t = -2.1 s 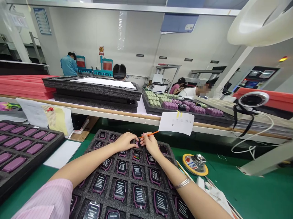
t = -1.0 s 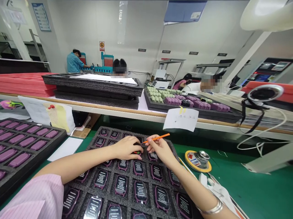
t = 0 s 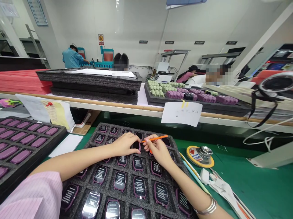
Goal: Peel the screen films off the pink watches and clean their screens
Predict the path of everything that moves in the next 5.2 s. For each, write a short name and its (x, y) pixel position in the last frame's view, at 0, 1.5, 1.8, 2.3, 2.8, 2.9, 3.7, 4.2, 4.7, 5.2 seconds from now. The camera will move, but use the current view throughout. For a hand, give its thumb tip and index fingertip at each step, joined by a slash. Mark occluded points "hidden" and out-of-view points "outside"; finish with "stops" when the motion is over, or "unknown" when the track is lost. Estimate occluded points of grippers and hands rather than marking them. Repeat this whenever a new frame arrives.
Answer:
orange plastic pry stick: (154, 139) (170, 144) (180, 145) (204, 153) (192, 150) (191, 150) (210, 157) (197, 162) (196, 163) (197, 157)
pink smartwatch: (156, 168) (156, 168) (156, 168) (156, 168) (156, 168) (156, 168) hidden hidden hidden (155, 161)
left hand: (141, 154)/(141, 143) (155, 158)/(153, 145) (161, 161)/(159, 148) (174, 162)/(172, 154) (173, 162)/(171, 147) (173, 162)/(170, 147) (183, 185)/(180, 172) (179, 184)/(176, 165) (177, 183)/(169, 167) (156, 167)/(158, 160)
right hand: (147, 137)/(147, 139) (159, 141)/(159, 146) (170, 141)/(169, 144) (191, 144)/(187, 148) (181, 144)/(179, 151) (181, 144)/(179, 151) (196, 149)/(191, 154) (189, 158)/(185, 164) (185, 157)/(184, 164) (187, 150)/(186, 157)

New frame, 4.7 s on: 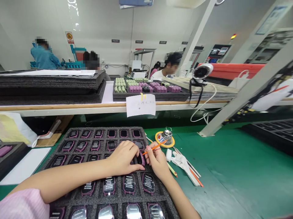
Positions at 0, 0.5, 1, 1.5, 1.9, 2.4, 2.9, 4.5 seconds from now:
orange plastic pry stick: (155, 148) (155, 143) (140, 139) (137, 146) (138, 147) (124, 146) (123, 151) (125, 163)
pink smartwatch: hidden (121, 156) (122, 158) (124, 159) (123, 159) (127, 160) stops
pink smartwatch: (109, 185) (109, 185) (109, 185) (109, 185) (109, 185) (109, 185) (109, 185) (105, 178)
left hand: (143, 171)/(136, 158) (125, 161)/(127, 155) (124, 161)/(126, 157) (126, 169)/(126, 151) (121, 170)/(116, 157) (110, 171)/(109, 164) (111, 174)/(112, 151) (106, 185)/(109, 162)
right hand: (145, 145)/(147, 152) (147, 139)/(148, 145) (133, 137)/(133, 142) (129, 146)/(131, 151) (127, 147)/(130, 152) (114, 147)/(118, 150) (112, 152)/(116, 155) (113, 165)/(118, 166)

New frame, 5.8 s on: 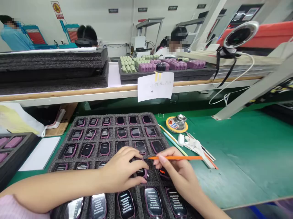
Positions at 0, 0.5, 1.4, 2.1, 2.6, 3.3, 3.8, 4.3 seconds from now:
orange plastic pry stick: (175, 158) (168, 163) (193, 156) (188, 157) (193, 156) (177, 134) (143, 158) (142, 162)
black foam watch tray: (113, 159) (113, 159) (113, 159) (113, 159) (113, 159) (112, 147) stops
pink smartwatch: (142, 173) (141, 169) hidden hidden (136, 144) stops
pink smartwatch: (164, 173) (164, 171) (164, 169) (162, 166) (152, 142) stops
pink smartwatch: (126, 204) (126, 204) (126, 204) (126, 204) (126, 204) (124, 166) (117, 167) (118, 169)
left hand: (147, 182)/(147, 169) (147, 181)/(143, 163) (168, 178)/(167, 168) (168, 180)/(163, 164) outside/(149, 212) (130, 185)/(131, 169) (120, 176)/(122, 167) (123, 180)/(118, 164)
right hand: (160, 154)/(158, 158) (154, 161)/(153, 166) (182, 154)/(178, 160) (173, 156)/(172, 162) (180, 149)/(173, 149) (159, 131)/(154, 133) (131, 156)/(131, 160) (129, 162)/(127, 166)

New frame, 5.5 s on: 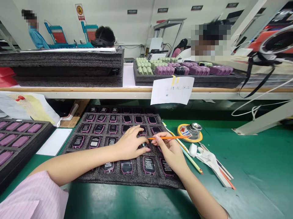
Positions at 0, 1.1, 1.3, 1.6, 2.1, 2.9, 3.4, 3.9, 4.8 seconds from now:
orange plastic pry stick: (169, 138) (172, 138) (170, 138) (168, 139) (167, 140) (195, 153) (175, 159) (173, 160) (215, 170)
left hand: (150, 151)/(148, 143) (149, 154)/(151, 148) (150, 154)/(150, 144) (150, 155)/(147, 141) (150, 156)/(148, 142) (157, 181)/(154, 166) (149, 176)/(150, 165) (149, 176)/(148, 158) (178, 188)/(174, 164)
right hand: (156, 136)/(155, 138) (160, 136)/(159, 139) (159, 137)/(158, 140) (156, 138)/(155, 141) (155, 138)/(154, 142) (176, 147)/(173, 149) (160, 156)/(158, 161) (160, 157)/(157, 163) (196, 158)/(189, 159)

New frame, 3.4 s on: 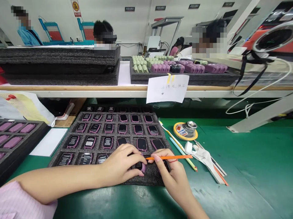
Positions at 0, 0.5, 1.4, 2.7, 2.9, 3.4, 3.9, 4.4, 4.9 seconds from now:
orange plastic pry stick: (169, 158) (167, 159) (207, 167) (189, 157) (204, 165) (126, 152) (113, 148) stops
pink smartwatch: (103, 159) (103, 159) (103, 159) (103, 159) (103, 159) (88, 170) (80, 165) (84, 165) (89, 166)
left hand: (144, 175)/(145, 164) (144, 175)/(142, 157) (172, 186)/(168, 163) (163, 178)/(163, 161) (148, 206)/(157, 178) (107, 177)/(107, 164) (100, 176)/(100, 165) (102, 176)/(97, 159) (103, 177)/(97, 160)
right hand: (155, 155)/(152, 160) (154, 156)/(152, 162) (189, 156)/(182, 157) (177, 153)/(172, 159) (184, 156)/(176, 157) (111, 151)/(112, 155) (101, 150)/(106, 156) (102, 153)/(104, 158) (100, 153)/(104, 160)

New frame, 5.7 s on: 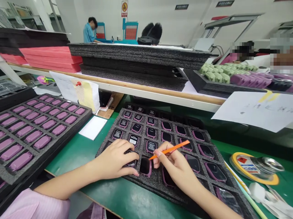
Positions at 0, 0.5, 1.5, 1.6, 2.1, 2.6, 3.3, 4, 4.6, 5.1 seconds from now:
orange plastic pry stick: (169, 150) (149, 141) (146, 150) (146, 149) (128, 144) (127, 147) (143, 127) (133, 127) (131, 132) (156, 126)
pink smartwatch: (130, 159) (125, 159) (124, 157) (125, 157) (127, 160) stops
pink smartwatch: (109, 146) (109, 146) (109, 146) (109, 146) (106, 151) (107, 151) (111, 153) stops
left hand: (140, 175)/(137, 159) (131, 170)/(131, 159) (130, 171)/(125, 150) (127, 167)/(120, 152) (108, 160)/(111, 152) (110, 162)/(108, 143) (118, 144)/(119, 139) (118, 141)/(119, 138) (119, 140)/(116, 129) (136, 149)/(136, 141)
right hand: (155, 149)/(157, 156) (135, 140)/(137, 145) (134, 151)/(134, 158) (134, 149)/(135, 156) (116, 141)/(118, 144) (115, 146)/(117, 149) (130, 126)/(131, 129) (123, 125)/(126, 129) (122, 131)/(123, 134) (145, 123)/(144, 126)

